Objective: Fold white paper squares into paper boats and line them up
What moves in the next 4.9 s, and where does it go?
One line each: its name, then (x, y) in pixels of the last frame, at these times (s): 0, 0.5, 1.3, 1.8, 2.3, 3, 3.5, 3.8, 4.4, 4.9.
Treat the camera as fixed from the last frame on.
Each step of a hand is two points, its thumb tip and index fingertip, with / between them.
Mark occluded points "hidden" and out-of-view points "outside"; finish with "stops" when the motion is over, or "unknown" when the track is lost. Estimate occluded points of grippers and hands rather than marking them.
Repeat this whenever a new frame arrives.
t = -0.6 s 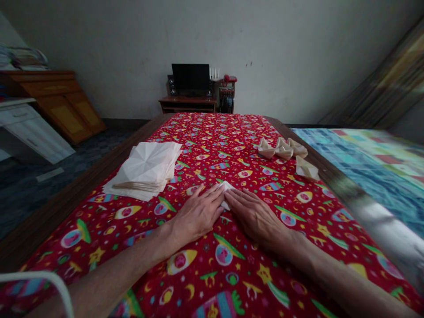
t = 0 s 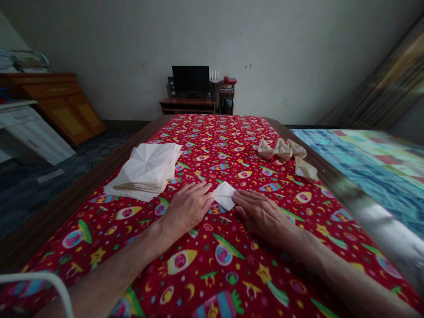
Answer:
white folded paper: (224, 195) (225, 194) (233, 192) (222, 203) (223, 202) (222, 200) (220, 197) stops
left hand: (212, 198)/(213, 194) (221, 189)/(215, 196) (227, 191)/(223, 170) (218, 199)/(221, 191) (211, 215)/(228, 221) (215, 210)/(215, 212) (214, 206)/(210, 207) (213, 203)/(209, 206) (209, 199)/(208, 205) (210, 210)/(231, 199)
right hand: (238, 210)/(233, 206) (232, 196)/(234, 202) (237, 183)/(233, 194) (234, 201)/(228, 204) (235, 203)/(229, 207) (238, 211)/(228, 207) (230, 197)/(230, 200) stops

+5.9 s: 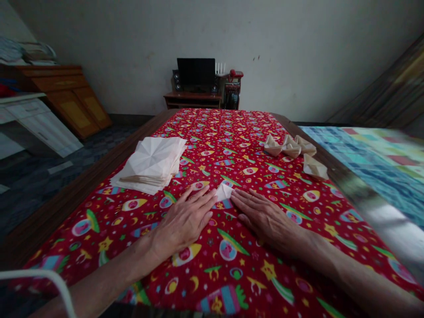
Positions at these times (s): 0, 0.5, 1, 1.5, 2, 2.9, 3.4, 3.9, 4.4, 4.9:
left hand: (212, 213)/(221, 200) (208, 200)/(213, 194) (215, 198)/(212, 192) (220, 194)/(215, 191) (221, 190)/(221, 171) (215, 193)/(224, 187) (222, 201)/(223, 202) (220, 196)/(219, 199) (222, 194)/(217, 198) (224, 196)/(215, 198)
right hand: (243, 218)/(229, 198) (234, 203)/(233, 205) (228, 195)/(228, 195) (229, 193)/(230, 193) (229, 191)/(232, 195) (234, 192)/(234, 194) (240, 204)/(233, 200) (237, 194)/(237, 198) (235, 196)/(237, 196) (232, 196)/(238, 197)

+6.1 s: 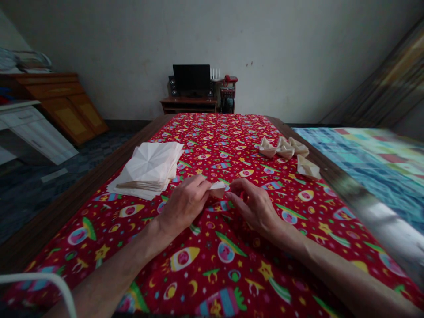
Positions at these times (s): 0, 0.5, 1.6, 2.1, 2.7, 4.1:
white folded paper: (218, 190) (223, 196) stops
left hand: (207, 191)/(209, 193) (217, 192)/(219, 191) (218, 202)/(218, 203) (215, 196)/(214, 200) (221, 194)/(212, 199) (216, 195)/(210, 199)
right hand: (229, 195)/(230, 191) (234, 194)/(232, 195) (234, 200)/(233, 205) (231, 196)/(230, 196) (222, 196)/(232, 198) (226, 195)/(233, 199)

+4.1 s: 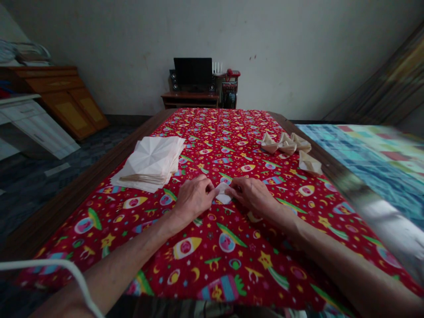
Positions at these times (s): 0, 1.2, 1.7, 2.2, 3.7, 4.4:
left hand: (217, 189)/(211, 193) (214, 190)/(212, 190) (211, 186)/(212, 190) (212, 191)/(212, 192) (220, 189)/(212, 186) (213, 188)/(214, 181)

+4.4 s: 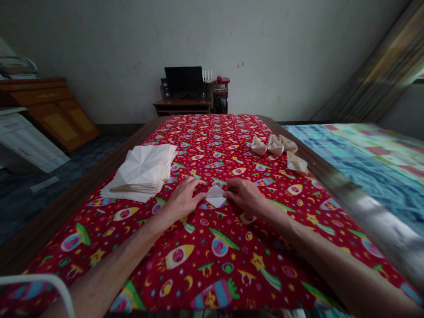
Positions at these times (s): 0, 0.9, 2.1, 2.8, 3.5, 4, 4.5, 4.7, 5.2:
white folded paper: (216, 196) (219, 197) (220, 182) (220, 188) stops
left hand: (205, 193)/(206, 186) (218, 190)/(218, 193) (202, 181)/(202, 186) (205, 189)/(218, 179) (216, 206)/(222, 190) (208, 202)/(213, 190) (204, 202)/(212, 191) (212, 201)/(219, 189) (207, 196)/(213, 187)
right hand: (226, 194)/(227, 193) (223, 193)/(223, 194) (237, 174)/(237, 181) (236, 184)/(237, 187) (222, 207)/(216, 188) (232, 211)/(223, 195) (228, 208)/(225, 200) (226, 207)/(221, 197) (230, 197)/(229, 200)

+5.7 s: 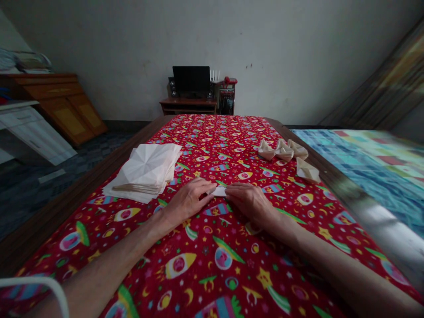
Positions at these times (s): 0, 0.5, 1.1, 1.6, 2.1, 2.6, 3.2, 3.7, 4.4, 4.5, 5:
left hand: (215, 195)/(220, 187) (217, 198)/(221, 189) (217, 194)/(219, 187) (219, 192)/(204, 164) (216, 192)/(212, 177) (216, 196)/(213, 172) (217, 195)/(215, 179) (216, 194)/(221, 172) (221, 198)/(221, 191) (220, 200)/(221, 194) (217, 202)/(217, 199)
right hand: (228, 195)/(230, 202) (227, 195)/(229, 202) (230, 198)/(228, 199) (228, 194)/(228, 196) (228, 194)/(226, 194) (228, 200)/(222, 191) (229, 195)/(225, 188) (227, 193)/(221, 189) (232, 203)/(230, 199) (231, 204)/(230, 200) (232, 205)/(227, 199)

